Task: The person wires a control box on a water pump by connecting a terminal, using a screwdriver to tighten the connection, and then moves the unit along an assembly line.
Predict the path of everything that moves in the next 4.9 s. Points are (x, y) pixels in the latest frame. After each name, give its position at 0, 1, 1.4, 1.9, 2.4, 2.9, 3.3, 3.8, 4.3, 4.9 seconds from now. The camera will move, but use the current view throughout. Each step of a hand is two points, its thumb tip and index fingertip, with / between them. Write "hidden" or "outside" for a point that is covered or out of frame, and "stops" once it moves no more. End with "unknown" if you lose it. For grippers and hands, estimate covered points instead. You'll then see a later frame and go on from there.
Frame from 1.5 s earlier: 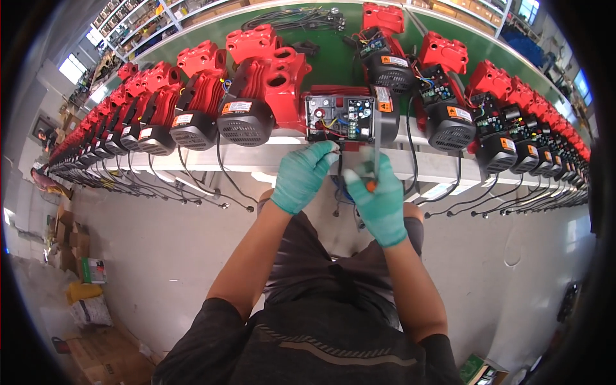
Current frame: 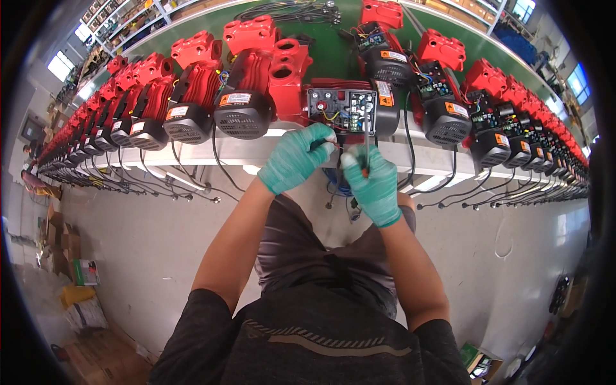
orange and green screwdriver: (367, 159) (338, 147) (361, 148) (339, 146) (362, 147) (361, 140) (395, 154) (405, 234) (447, 205) (416, 180)
left hand: (329, 148)/(330, 141) (327, 148)/(330, 140) (332, 148)/(333, 141) (331, 147)/(333, 141) (332, 146)/(332, 141) (330, 142)/(330, 133) (336, 140)/(333, 132) (337, 136)/(335, 129) (341, 134)/(336, 128) (344, 133)/(339, 125)
right hand: (349, 153)/(348, 156) (341, 155)/(345, 146) (345, 151)/(345, 158) (345, 153)/(348, 147) (344, 147)/(350, 146) (345, 142)/(349, 145) (378, 154)/(377, 155) (412, 234)/(403, 218) (449, 232)/(461, 213) (438, 211)/(471, 197)

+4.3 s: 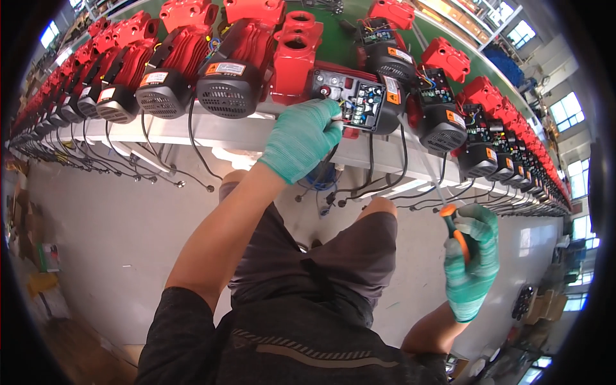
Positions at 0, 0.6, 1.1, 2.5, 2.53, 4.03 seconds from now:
orange and green screwdriver: (449, 212) (427, 184) (394, 185) (411, 174) (412, 175) (406, 179)
right hand: (448, 238)/(462, 221) (451, 219)/(480, 208) (385, 231)/(404, 220) (421, 214)/(448, 192) (422, 215)/(446, 194) (411, 225)/(430, 193)

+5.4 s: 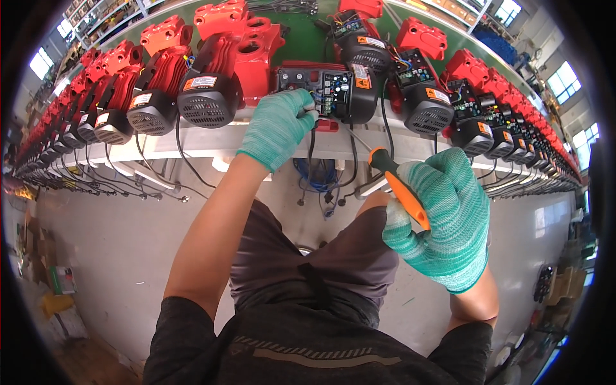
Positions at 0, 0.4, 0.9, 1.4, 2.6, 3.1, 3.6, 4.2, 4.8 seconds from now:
orange and green screwdriver: (379, 158) (379, 159) (377, 160) (377, 159) (358, 145) (347, 131) (358, 134) (360, 143) (373, 152)
thin colored control box wires: (315, 108) (314, 103) (314, 101) (313, 100) (324, 103) (325, 101) (325, 101) (334, 102) (335, 100)
left hand: (315, 116)/(310, 108) (314, 112)/(308, 108) (312, 113)/(306, 107) (312, 113)/(309, 107) (324, 115)/(320, 108) (324, 115)/(321, 108) (324, 115)/(320, 109) (327, 114)/(323, 108) (337, 114)/(335, 108)
right hand: (400, 206)/(408, 170) (399, 203)/(404, 175) (397, 207)/(401, 173) (396, 206)/(399, 168) (397, 201)/(383, 158) (369, 183)/(382, 138) (384, 190)/(390, 140) (380, 194)/(379, 142) (407, 199)/(400, 179)

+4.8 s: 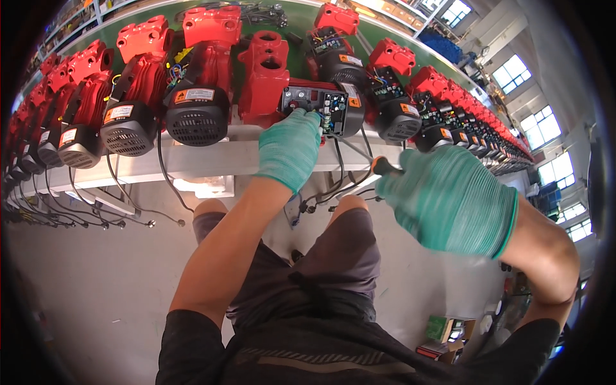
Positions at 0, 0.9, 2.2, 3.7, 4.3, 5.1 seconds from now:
orange and green screwdriver: (379, 166) (380, 166) (375, 155) (395, 208) (376, 158) (365, 137)
thin colored control box wires: (319, 117) (315, 117) (313, 121) (278, 121) stops
left hand: (320, 130)/(316, 124) (310, 133)/(306, 127) (308, 132)/(304, 125) (284, 144)/(282, 132) (254, 132)/(251, 121) (284, 116)/(278, 115)
right hand: (411, 199)/(403, 185) (405, 192)/(389, 189) (401, 166)/(383, 180) (399, 233)/(392, 230) (374, 177)/(365, 167) (363, 150)/(361, 139)

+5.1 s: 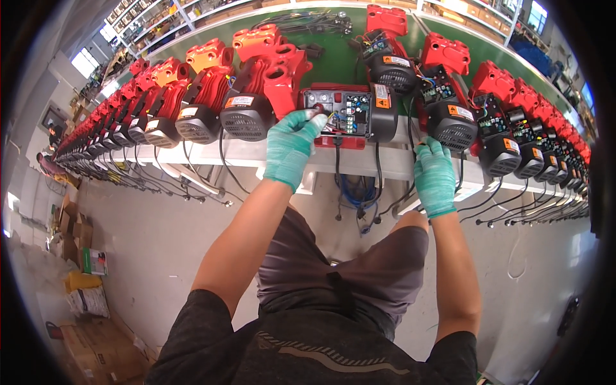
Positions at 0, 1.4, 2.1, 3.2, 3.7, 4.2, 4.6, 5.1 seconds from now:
left hand: (322, 117)/(320, 116) (302, 134)/(301, 131) (316, 131)/(317, 125) (316, 133)/(317, 127) (310, 129)/(309, 127) (311, 123)/(310, 118) (314, 126)/(312, 121) (307, 131)/(306, 127)
right hand: (423, 160)/(422, 147) (335, 137)/(341, 130) (338, 143)/(341, 133) (344, 145)/(350, 133) (339, 135)/(342, 130) (333, 141)/(333, 140) (333, 145)/(339, 132) (337, 145)/(344, 135)

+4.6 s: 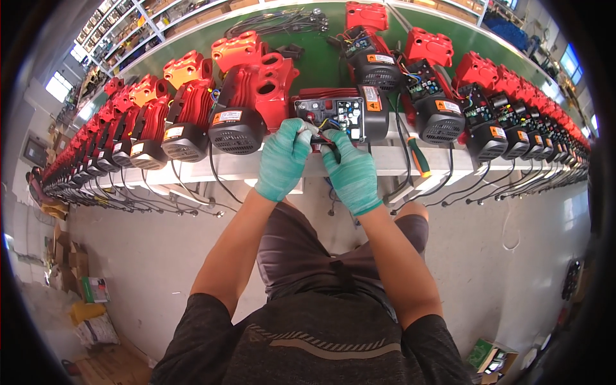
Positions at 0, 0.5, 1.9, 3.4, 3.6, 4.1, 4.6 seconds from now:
thin colored control box wires: (322, 135) (323, 134) (332, 127) (333, 130) (339, 140) (333, 132) (327, 124)
black cylindrical capacitor: hidden hidden hidden hidden hidden (297, 53) (386, 128)
left hand: (307, 134)/(305, 129) (301, 139)/(299, 135) (328, 141)/(329, 125) (332, 146)/(331, 136) (333, 159)/(332, 145) (335, 193)/(343, 177) (330, 138)/(327, 130)
right hand: (327, 150)/(331, 136) (332, 150)/(338, 139) (338, 133)/(338, 129) (378, 96)/(376, 85) (326, 38)/(318, 35) (301, 69)/(306, 67) (387, 128)/(368, 113)

